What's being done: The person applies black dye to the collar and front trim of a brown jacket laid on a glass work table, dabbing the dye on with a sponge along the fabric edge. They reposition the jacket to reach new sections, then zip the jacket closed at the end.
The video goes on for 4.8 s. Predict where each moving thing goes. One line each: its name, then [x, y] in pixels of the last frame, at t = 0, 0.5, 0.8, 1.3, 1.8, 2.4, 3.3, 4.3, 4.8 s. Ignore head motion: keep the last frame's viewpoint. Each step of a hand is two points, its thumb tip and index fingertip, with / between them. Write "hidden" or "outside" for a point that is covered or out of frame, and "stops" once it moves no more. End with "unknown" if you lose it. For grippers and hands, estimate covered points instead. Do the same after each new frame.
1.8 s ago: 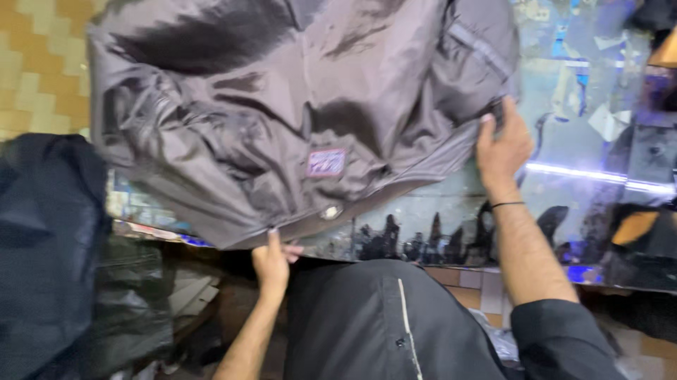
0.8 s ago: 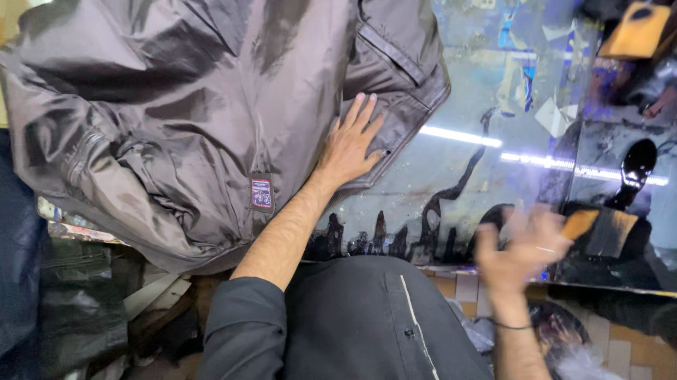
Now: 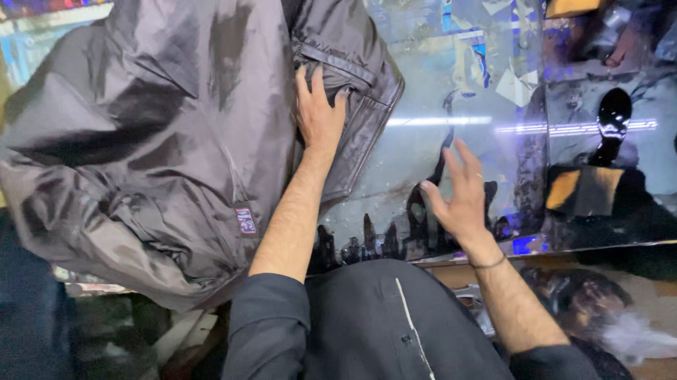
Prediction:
brown jacket with shiny lining: [201, 127] [218, 110] [212, 114] [215, 101] [226, 115] [216, 121] [217, 123] [261, 101] [251, 112]
orange sponge stained with black dye: [584, 191] [584, 191] [584, 191] [584, 191] [584, 191] [584, 191] [584, 191] [630, 213] [618, 197]
left hand: [345, 90]/[316, 60] [311, 113]/[290, 86] [282, 120]/[258, 105] [311, 120]/[288, 90] [318, 114]/[304, 101] [287, 97]/[283, 81] [367, 148]/[373, 117] [372, 145]/[382, 120] [378, 148]/[381, 119]
right hand: [426, 185]/[447, 150] [406, 33]/[349, 47] [363, 32]/[332, 4] outside [351, 166]/[361, 122] [349, 201]/[343, 158] [350, 200]/[349, 161] [607, 214]/[645, 201] [603, 192]/[617, 182]

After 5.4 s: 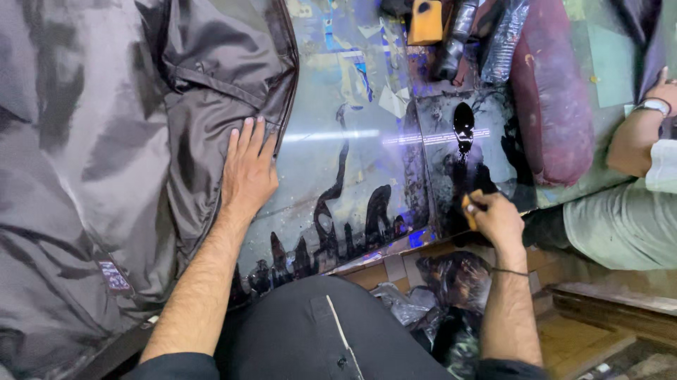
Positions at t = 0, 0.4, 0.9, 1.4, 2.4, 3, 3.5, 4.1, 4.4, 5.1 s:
brown jacket with shiny lining: [106, 148] [105, 167] [99, 181] [86, 170] outside outside outside outside outside outside
orange sponge stained with black dye: [474, 209] [481, 206] [461, 176] [449, 207] [386, 211] [226, 136] [207, 163] [213, 169] [216, 141] [206, 150]
left hand: [271, 163]/[273, 132] [271, 161]/[277, 132] [267, 161]/[275, 132] [265, 163]/[270, 133] [230, 184]/[204, 137] [219, 203]/[188, 133] [221, 203]/[183, 129] [212, 215]/[181, 154] [214, 214]/[171, 149] [213, 211]/[166, 145]
right hand: [467, 201]/[472, 190] [467, 207]/[474, 195] [470, 190]/[472, 175] [453, 210]/[440, 199] [381, 201]/[393, 188] [236, 154]/[220, 142] [219, 178]/[192, 170] [225, 184]/[208, 171] [221, 156]/[211, 144] [225, 164]/[214, 152]

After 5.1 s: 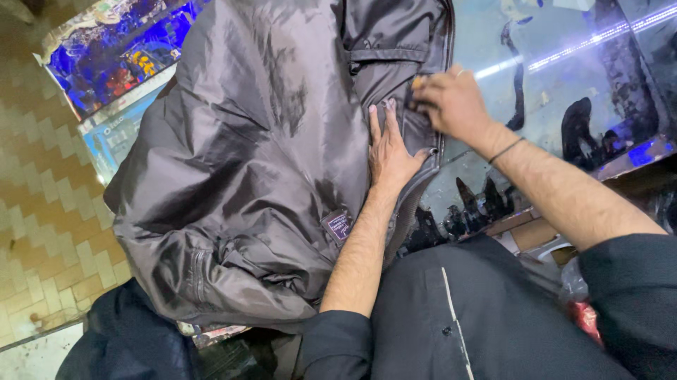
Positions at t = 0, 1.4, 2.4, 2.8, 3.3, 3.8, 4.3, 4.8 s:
brown jacket with shiny lining: [275, 148] [272, 156] [273, 180] [272, 181] [277, 185] [291, 183] [308, 174] [317, 163]
orange sponge stained with black dye: [421, 90] [423, 139] [414, 141] [429, 171] [428, 166] [447, 143] stops
left hand: [428, 151]/[386, 97] [424, 176]/[383, 124] [416, 197]/[376, 144] [417, 198]/[379, 143] [415, 197]/[381, 141] [388, 201]/[378, 184] [387, 194]/[383, 188] [378, 185]/[375, 174]
right hand: [432, 103]/[422, 93] [439, 154]/[415, 152] [437, 150]/[417, 146] [450, 177]/[429, 173] [448, 172]/[429, 169] [474, 134]/[443, 129] [470, 132]/[449, 123] [461, 137]/[447, 117]

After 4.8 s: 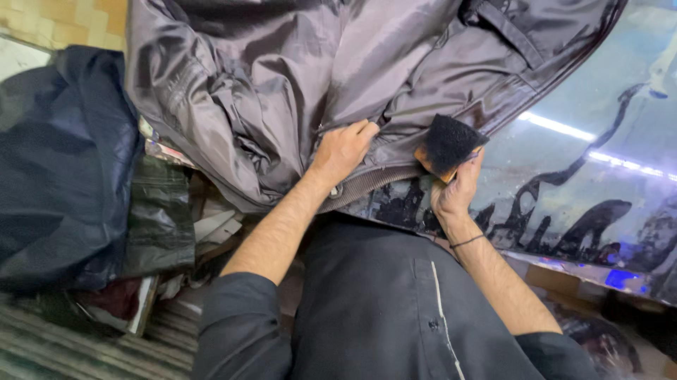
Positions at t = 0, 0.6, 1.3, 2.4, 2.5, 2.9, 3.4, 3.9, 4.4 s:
brown jacket with shiny lining: [333, 74] [334, 79] [330, 90] [283, 86] [279, 83] [266, 83] [249, 85] [237, 87] [219, 50]
orange sponge stained with black dye: [451, 147] [449, 146] [457, 155] [451, 167] [410, 171] [436, 180] [496, 223] [402, 253] [518, 215]
left hand: [370, 137]/[375, 126] [367, 141]/[375, 127] [368, 143]/[371, 134] [350, 138]/[354, 123] [348, 138]/[351, 123] [341, 140]/[345, 124] [336, 142]/[340, 130] [319, 130]/[315, 125] [234, 61]/[210, 53]
right hand: [469, 152]/[473, 127] [474, 152]/[475, 127] [486, 160]/[458, 137] [430, 173]/[479, 177] [394, 183]/[435, 176] [419, 178]/[458, 192] [476, 217]/[529, 239] [387, 247]/[430, 268] [505, 205]/[570, 215]

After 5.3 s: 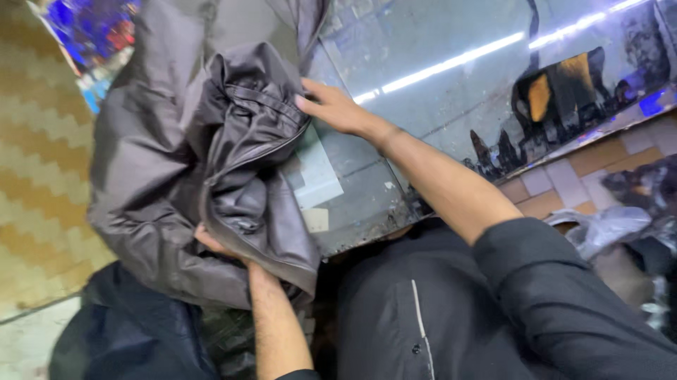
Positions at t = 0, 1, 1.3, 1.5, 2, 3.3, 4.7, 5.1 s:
brown jacket with shiny lining: [206, 148] [205, 157] [207, 152] [207, 154] [223, 155] [293, 126] [279, 125] [268, 132]
orange sponge stained with black dye: [561, 89] [561, 89] [561, 89] [561, 89] [561, 89] [585, 55] [472, 41] [455, 60]
left hand: [207, 212]/[205, 214] [218, 197]/[208, 202] [217, 195]/[206, 200] [218, 195]/[206, 198] [251, 193]/[243, 191] [388, 107]/[379, 93] [387, 114]/[391, 102] [386, 117]/[389, 102]
right hand: [289, 96]/[286, 69] [463, 182]/[491, 146] [461, 183]/[483, 144] [461, 182]/[476, 147] [396, 121]/[383, 121] [557, 85]/[589, 53] [492, 53]/[489, 27] [455, 90]/[455, 67]

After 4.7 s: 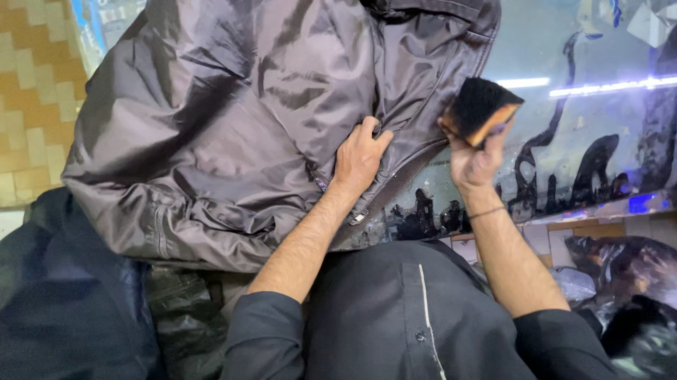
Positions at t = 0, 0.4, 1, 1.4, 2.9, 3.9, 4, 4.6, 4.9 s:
brown jacket with shiny lining: [270, 121] [257, 122] [250, 125] [246, 124] [249, 136] [255, 133] [256, 134] [254, 140] [254, 146]
orange sponge stained with black dye: [480, 111] [459, 126] [417, 107] [392, 138] [441, 128] [433, 131] [433, 132] [422, 140] [403, 136]
left hand: [381, 144]/[388, 133] [380, 145]/[387, 131] [371, 142]/[384, 122] [370, 144]/[383, 122] [381, 169]/[383, 133] [367, 165]/[369, 146] [365, 167]/[369, 150] [368, 167]/[374, 155] [370, 179]/[363, 152]
right hand: [496, 126]/[504, 94] [450, 147]/[457, 128] [419, 131]/[406, 122] [423, 143]/[407, 134] [445, 133]/[448, 124] [451, 123]/[450, 109] [451, 124]/[451, 109] [423, 146]/[434, 123] [406, 150]/[409, 127]

